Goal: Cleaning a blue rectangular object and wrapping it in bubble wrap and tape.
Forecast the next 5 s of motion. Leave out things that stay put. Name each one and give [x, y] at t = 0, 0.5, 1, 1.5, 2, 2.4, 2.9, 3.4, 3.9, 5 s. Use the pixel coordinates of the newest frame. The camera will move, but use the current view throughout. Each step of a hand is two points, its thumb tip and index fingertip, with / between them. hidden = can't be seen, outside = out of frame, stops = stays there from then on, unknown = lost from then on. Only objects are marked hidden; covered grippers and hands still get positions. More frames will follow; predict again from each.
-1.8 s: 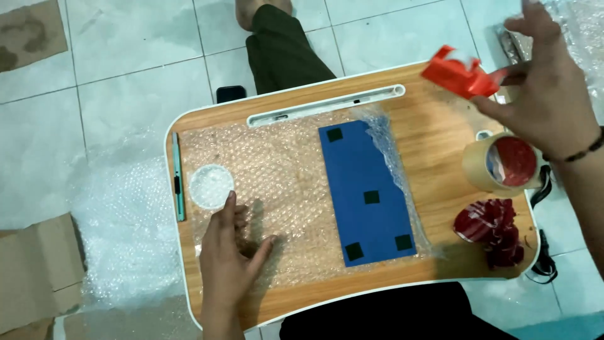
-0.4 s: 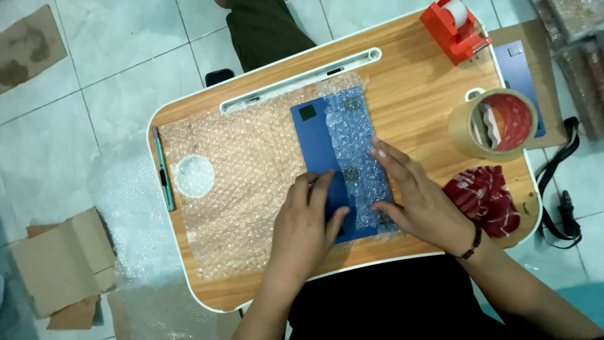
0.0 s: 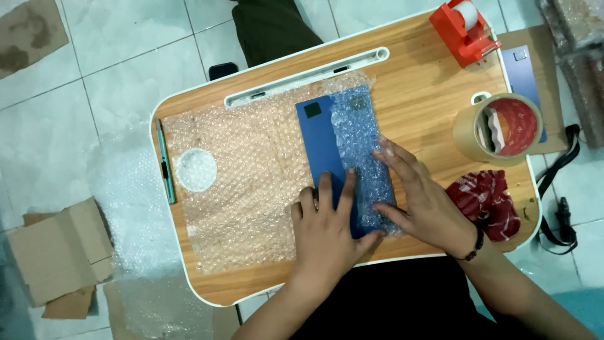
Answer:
left hand: [385, 233]/[352, 172] [375, 230]/[345, 172] [315, 239]/[304, 207] [329, 240]/[319, 206] [344, 240]/[334, 206] [345, 239]/[331, 206] [345, 238]/[326, 201] [345, 239]/[325, 202] [316, 210]/[314, 183] [369, 171]/[367, 174]
right hand: [372, 208]/[383, 152] [368, 210]/[371, 155] [366, 212]/[370, 151] [365, 226]/[373, 165] [405, 209]/[424, 174] [403, 201]/[426, 160] [380, 234]/[410, 181] [384, 237]/[417, 184] [376, 228]/[381, 201] [414, 199]/[453, 147]

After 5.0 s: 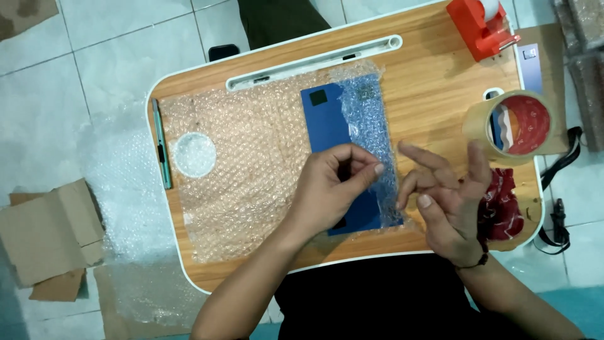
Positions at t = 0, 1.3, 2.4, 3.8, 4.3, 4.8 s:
left hand: [381, 166]/[379, 169] [337, 123]/[331, 140] [349, 128]/[328, 138] [338, 130]/[310, 116] [340, 124]/[309, 115] [324, 135]/[312, 123]
right hand: [427, 197]/[475, 146] [362, 153]/[363, 99] [359, 156]/[362, 94] stops

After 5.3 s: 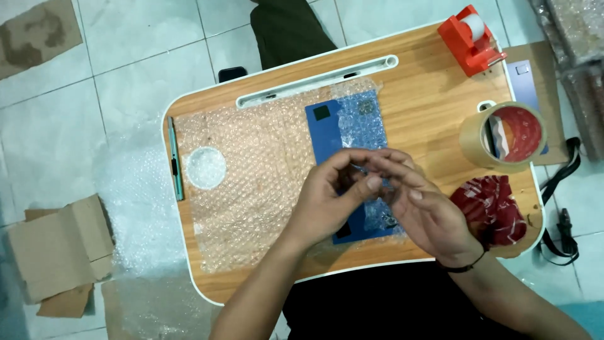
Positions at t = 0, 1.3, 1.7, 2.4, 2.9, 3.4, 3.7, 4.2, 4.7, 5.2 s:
left hand: [376, 177]/[381, 161] [360, 194]/[353, 195] [358, 194]/[347, 194] [356, 190]/[330, 191] [351, 183]/[333, 197] [347, 182]/[330, 196] [340, 176]/[328, 194] [260, 210]/[261, 208] [165, 239]/[142, 233] [193, 235]/[185, 230]
right hand: [413, 190]/[374, 160] [370, 194]/[364, 169] [370, 195]/[368, 176] [371, 193]/[370, 183] [369, 195]/[368, 184] [366, 195]/[362, 184] [363, 194]/[355, 179] [392, 195]/[383, 181] [381, 243]/[381, 225] [394, 252]/[408, 241]

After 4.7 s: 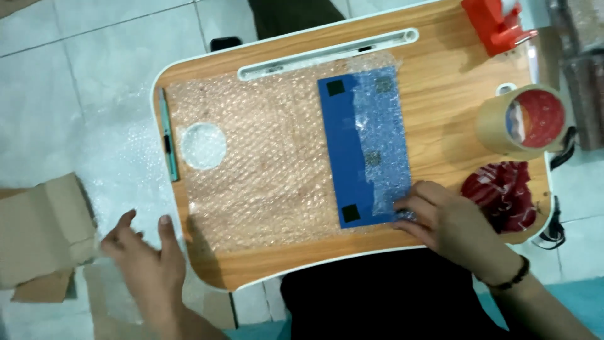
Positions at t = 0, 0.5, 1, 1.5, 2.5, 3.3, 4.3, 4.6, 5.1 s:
blue rectangular board with a pale face: [366, 148] [366, 148] [366, 148] [366, 148] [366, 148] [366, 148] [363, 198] stops
bubble wrap sheet: [291, 154] [291, 154] [299, 153] [300, 152] [307, 153] [447, 128] [365, 160] [368, 161] [363, 159]
left hand: [162, 218]/[134, 211] [192, 215]/[181, 209] [214, 208]/[201, 220] [213, 205]/[198, 222] [229, 208]/[235, 208] [443, 151]/[449, 140] [288, 187]/[268, 168] [284, 160]/[264, 162] [273, 158]/[264, 160]
right hand: [393, 226]/[394, 208] [408, 235]/[424, 224] [386, 203]/[391, 198] [387, 199]/[391, 196] [396, 196]/[401, 196] [451, 205]/[512, 171] [436, 134]/[458, 87] [426, 170]/[476, 104] [427, 153]/[428, 146]

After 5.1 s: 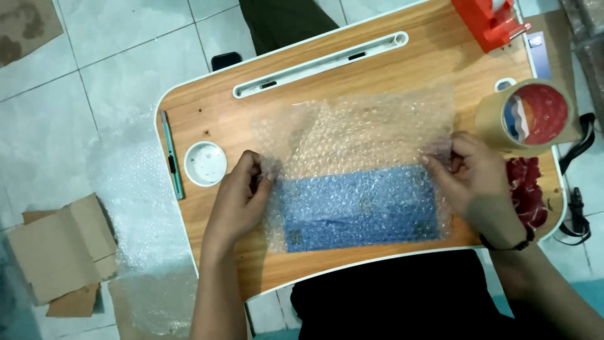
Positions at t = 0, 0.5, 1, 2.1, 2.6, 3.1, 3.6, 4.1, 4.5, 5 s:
blue rectangular board with a pale face: [359, 208] [360, 210] [355, 212] [348, 212] [349, 213] [349, 212] [346, 206] [349, 205] stops
bubble wrap sheet: [357, 172] [350, 172] [345, 179] [334, 177] [337, 178] [335, 170] [336, 168] [333, 162] stops
left hand: [269, 176]/[261, 179] [285, 191]/[273, 166] [273, 185]/[269, 176] [264, 183]/[258, 189] [278, 193]/[273, 180] [271, 189]/[274, 172] [265, 177]/[254, 192] [264, 179]/[259, 184] [261, 176]/[258, 189] [260, 172]/[259, 180]
right hand: [423, 160]/[424, 153] [417, 155]/[416, 152] [410, 163]/[415, 150] [435, 214]/[446, 192] [409, 182]/[429, 146] [408, 175]/[407, 168] [409, 156]/[412, 152] [419, 150]/[424, 137] [427, 136]/[424, 129] [420, 157]/[425, 147]

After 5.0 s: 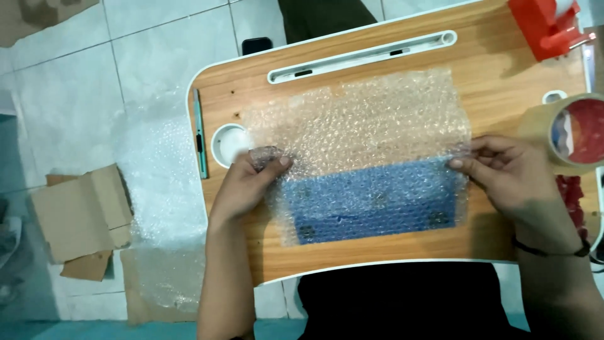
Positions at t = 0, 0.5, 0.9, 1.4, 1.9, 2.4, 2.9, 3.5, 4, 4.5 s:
blue rectangular board with a pale face: [373, 199] [371, 189] [376, 174] [372, 185] [373, 184] [374, 181] [373, 180] [375, 179] [365, 195] [358, 178]
bubble wrap sheet: [362, 157] [368, 143] [387, 184] [376, 201] [372, 185] [371, 182] [371, 180] [373, 179] [364, 194] [356, 174]
left hand: [288, 161]/[287, 168] [273, 169]/[276, 182] [281, 225]/[297, 220] [299, 244]/[310, 231] [290, 193]/[290, 186] [293, 173]/[286, 165] [296, 160]/[287, 163] [296, 156]/[306, 141] [311, 135]/[286, 146] [349, 210]/[318, 176]
right hand: [454, 163]/[460, 153] [474, 163]/[478, 162] [485, 196]/[489, 194] [451, 230]/[449, 208] [445, 197]/[451, 193] [434, 181]/[457, 129] [431, 163]/[435, 137] [436, 160]/[435, 140] [424, 215]/[434, 195] [413, 238]/[408, 204]

